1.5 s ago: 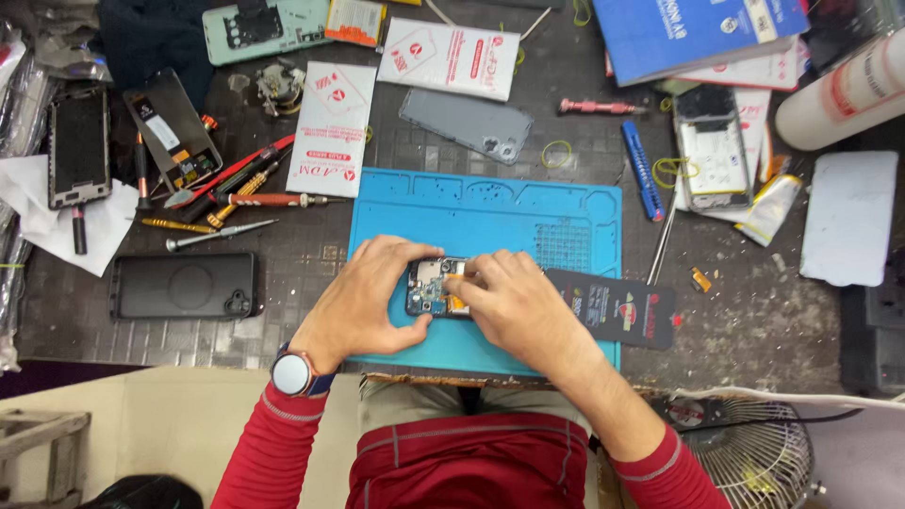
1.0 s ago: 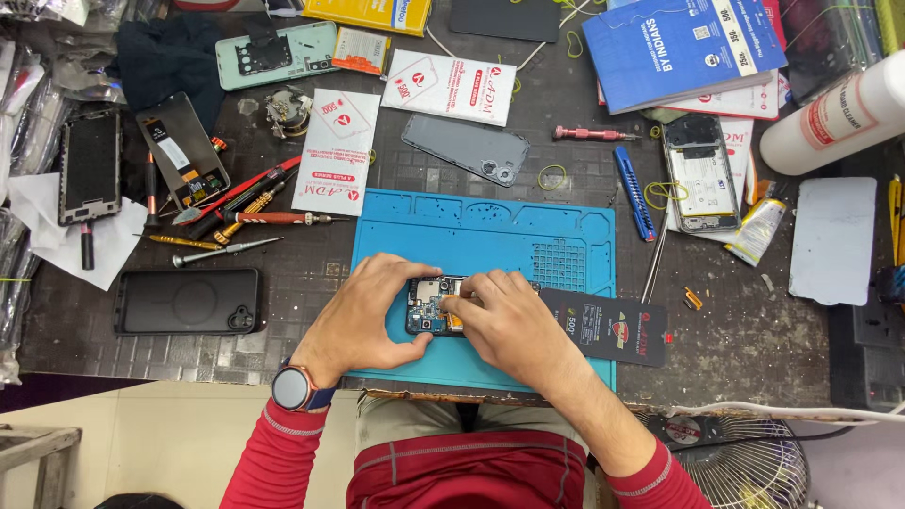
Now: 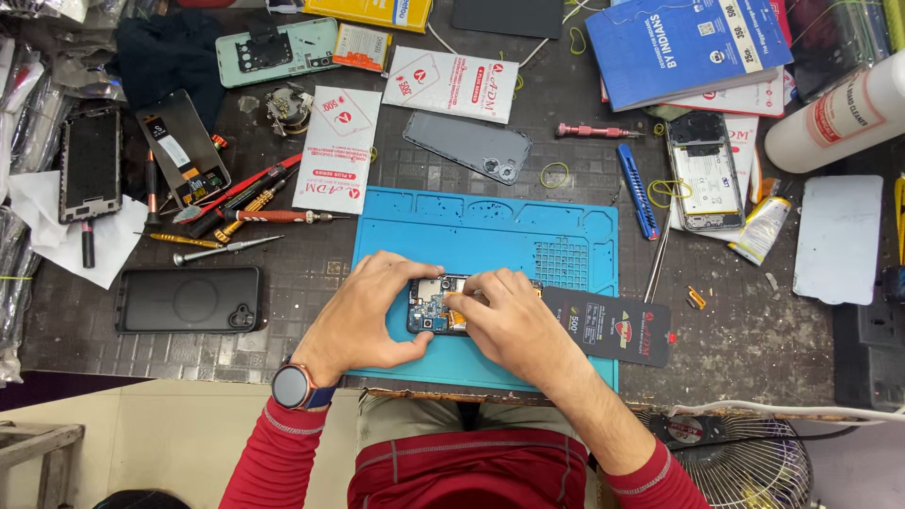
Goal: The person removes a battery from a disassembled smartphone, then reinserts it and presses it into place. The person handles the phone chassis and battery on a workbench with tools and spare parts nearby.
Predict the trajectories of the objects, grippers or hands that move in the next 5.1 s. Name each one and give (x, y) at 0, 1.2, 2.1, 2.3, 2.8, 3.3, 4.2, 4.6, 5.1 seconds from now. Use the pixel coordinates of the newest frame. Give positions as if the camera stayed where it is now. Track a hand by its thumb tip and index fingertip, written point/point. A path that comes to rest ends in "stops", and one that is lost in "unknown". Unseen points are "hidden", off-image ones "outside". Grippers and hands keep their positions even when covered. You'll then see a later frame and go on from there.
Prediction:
left hand: (425, 335)/(435, 272) (425, 336)/(435, 271) (425, 333)/(437, 279) (425, 334)/(438, 296) (426, 332)/(441, 295) (426, 332)/(439, 282) stops

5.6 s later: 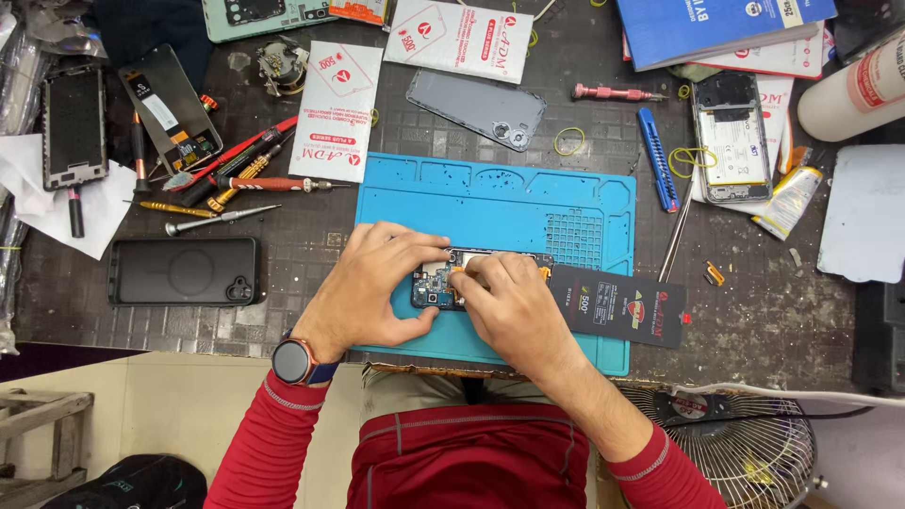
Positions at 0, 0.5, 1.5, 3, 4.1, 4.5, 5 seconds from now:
black replacement screen with orange flex cable: (618, 304) (618, 304) (618, 304) (618, 304) (607, 301) (624, 303) (621, 340)
left hand: (429, 311)/(440, 258) (428, 312)/(441, 260) (427, 311)/(440, 262) (430, 309)/(441, 260) (432, 309)/(451, 268) (447, 315)/(453, 262) (525, 368)/(535, 345)
right hand: (469, 294)/(457, 274) (471, 291)/(455, 272) (476, 295)/(454, 274) (471, 289)/(453, 272) (578, 337)/(584, 255) (591, 338)/(608, 249) (560, 377)/(611, 280)

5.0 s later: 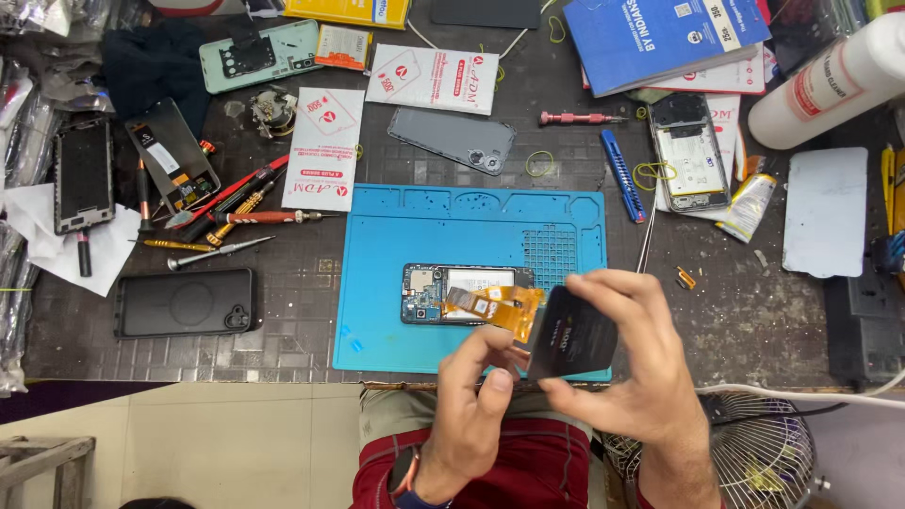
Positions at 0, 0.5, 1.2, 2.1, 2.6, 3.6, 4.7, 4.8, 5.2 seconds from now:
opened smartphone chassis with blue circuit board: (467, 296) (467, 296) (466, 301) (477, 292) (449, 263) (450, 265) (447, 260) stops
black replacement screen with orange flex cable: (591, 336) (592, 322) (593, 313) (574, 297) (553, 297) (571, 297) (553, 282) (552, 268) (552, 268)
left hand: (509, 371)/(518, 350) (442, 344)/(414, 264) (433, 338)/(427, 272) (473, 333)/(453, 246) (369, 264)/(415, 205) (458, 266)/(421, 205) (466, 266)/(428, 204) stops
right hand: (543, 378)/(580, 282) (565, 358)/(568, 271) (566, 352)/(566, 259) (544, 335)/(527, 253) (515, 329)/(497, 257) (537, 328)/(515, 257) (494, 297)/(471, 239) (484, 283)/(456, 245) (472, 281)/(444, 249)

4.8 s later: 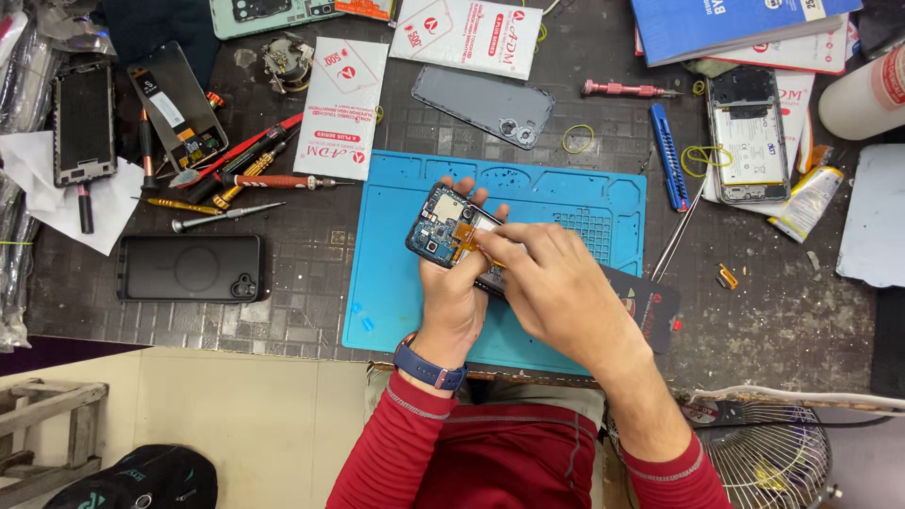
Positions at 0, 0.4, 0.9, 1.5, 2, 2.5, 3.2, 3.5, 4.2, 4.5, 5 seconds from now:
opened smartphone chassis with blue circuit board: (470, 243) (470, 240) (470, 242) (471, 243) (475, 248) (472, 249) (477, 246) (480, 249) (484, 253) stops
black replacement screen with orange flex cable: (611, 301) (611, 301) (611, 301) (611, 301) (611, 301) (611, 301) (611, 301) (611, 301) (611, 301) (611, 301) (613, 272)
left hand: (490, 246)/(453, 177) (494, 247)/(453, 178) (464, 266)/(444, 187) (434, 247)/(439, 188) (471, 231)/(446, 187) (491, 259)/(439, 187) (501, 265)/(429, 186) (505, 269)/(431, 191) (493, 253)/(438, 198) (493, 248)/(450, 198) (490, 252)/(446, 201)
right hand: (510, 272)/(483, 229) (497, 269)/(470, 233) (495, 253)/(476, 227) (496, 247)/(477, 228) (501, 245)/(490, 214) (494, 252)/(477, 228) (494, 246)/(480, 227) (494, 250)/(480, 231) (544, 283)/(487, 241) (540, 291)/(492, 239) (578, 316)/(580, 220)

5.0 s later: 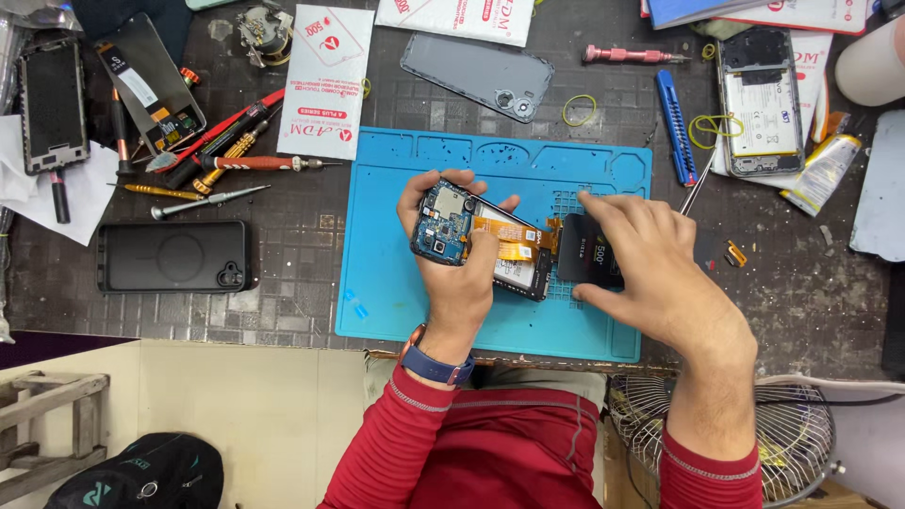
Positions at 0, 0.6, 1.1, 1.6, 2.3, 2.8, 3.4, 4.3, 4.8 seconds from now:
opened smartphone chassis with blue circuit board: (485, 240) (462, 237) (454, 237) (450, 236) stops
black replacement screen with orange flex cable: (622, 254) (607, 255) (595, 259) (579, 258) (579, 255) (578, 246) (603, 236) (564, 244) (555, 247)
left hand: (488, 231)/(440, 177) (459, 229)/(401, 181) (442, 223)/(380, 183) (440, 223)/(382, 183) (437, 222)/(378, 183) (452, 231)/(388, 180) (453, 234)/(394, 180) (447, 234)/(384, 182) (452, 232)/(392, 181)
right hand: (581, 296)/(584, 195) (559, 286)/(562, 197) (557, 298)/(554, 202) (543, 297)/(540, 199) (488, 280)/(488, 199) (475, 245)/(478, 215) (470, 253)/(463, 220) (527, 295)/(518, 189) (502, 292)/(466, 234)

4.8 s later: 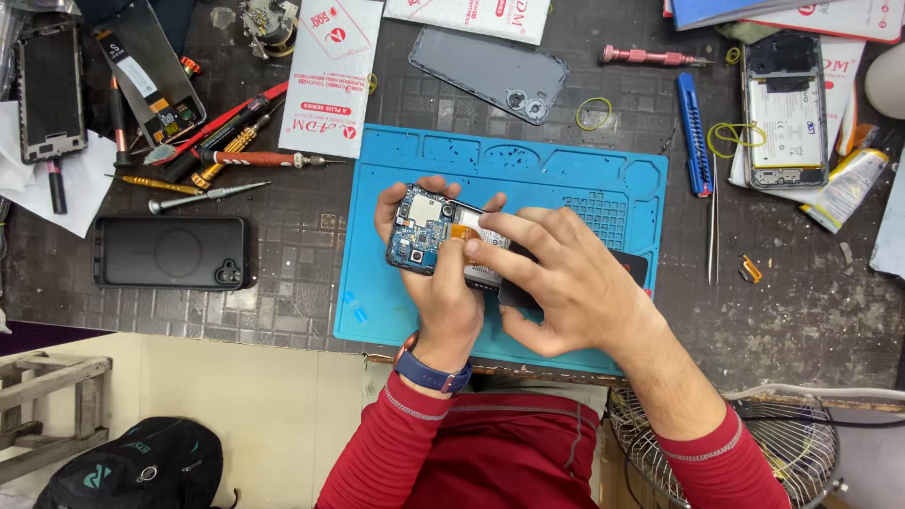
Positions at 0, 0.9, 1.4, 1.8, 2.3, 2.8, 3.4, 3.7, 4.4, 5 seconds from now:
opened smartphone chassis with blue circuit board: (458, 240) (463, 242) (477, 249) stops
left hand: (462, 240)/(402, 184) (467, 260)/(418, 181) (482, 263)/(433, 178) (482, 242)/(434, 180) (492, 261)/(439, 181) stops
right hand: (511, 304)/(476, 244) (484, 272)/(478, 245) (500, 250)/(494, 233) (502, 243)/(503, 230) (507, 249)/(487, 230) (509, 242)/(490, 228) (503, 245)/(482, 228) (496, 247)/(481, 229) (503, 240)/(487, 223) (500, 249)/(485, 230)

